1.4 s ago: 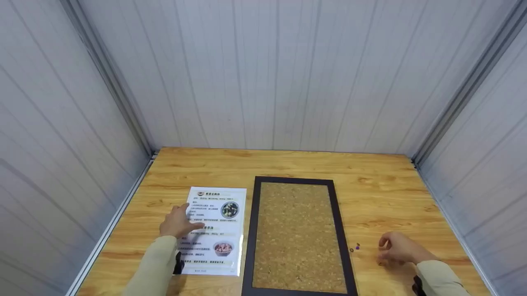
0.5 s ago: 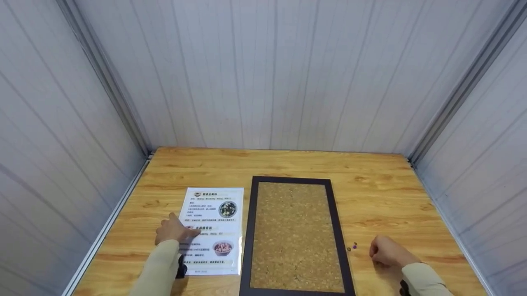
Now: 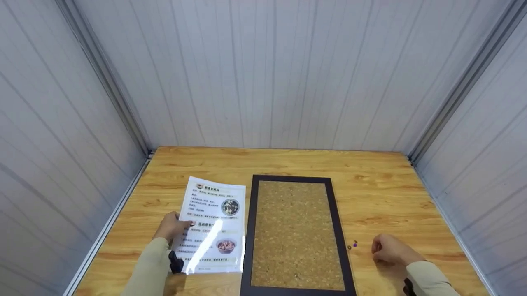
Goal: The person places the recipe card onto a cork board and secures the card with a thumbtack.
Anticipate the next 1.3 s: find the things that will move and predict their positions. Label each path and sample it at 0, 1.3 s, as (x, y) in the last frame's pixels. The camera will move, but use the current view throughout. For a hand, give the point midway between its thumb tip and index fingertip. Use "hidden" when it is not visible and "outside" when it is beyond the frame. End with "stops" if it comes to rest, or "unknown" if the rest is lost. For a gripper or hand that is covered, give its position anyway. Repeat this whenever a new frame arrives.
laminated recipe card: (211, 225) (207, 207)
left hand: (186, 221) (177, 203)

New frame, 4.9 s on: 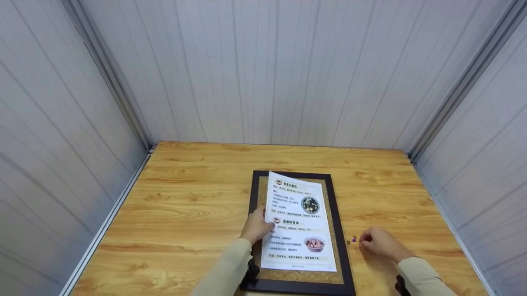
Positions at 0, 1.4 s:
left hand: (269, 215) (277, 233)
right hand: (359, 243) (325, 244)

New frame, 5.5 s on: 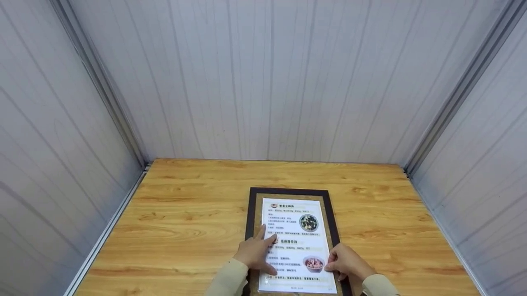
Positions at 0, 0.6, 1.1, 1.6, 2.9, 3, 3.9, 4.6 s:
right hand: (326, 268) (327, 268) (328, 266) (326, 266) (355, 254) stops

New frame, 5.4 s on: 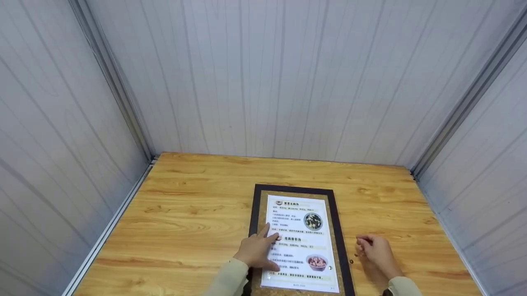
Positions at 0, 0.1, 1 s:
blue thumbtack: (357, 238) (356, 235) (334, 211)
right hand: (357, 239) (355, 236) (331, 212)

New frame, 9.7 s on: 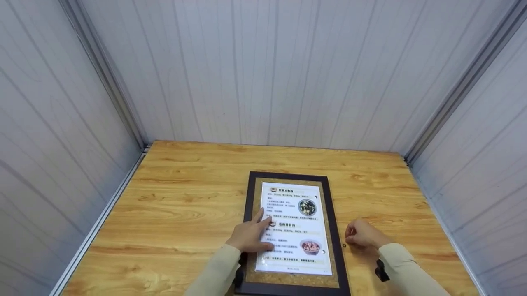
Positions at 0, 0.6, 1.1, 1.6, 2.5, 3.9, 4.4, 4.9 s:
red thumbtack: (348, 240) (344, 233) (332, 233) (318, 239) (264, 262) (260, 262) stops
right hand: (345, 239) (343, 234) (332, 232) (315, 239) (261, 260) stops

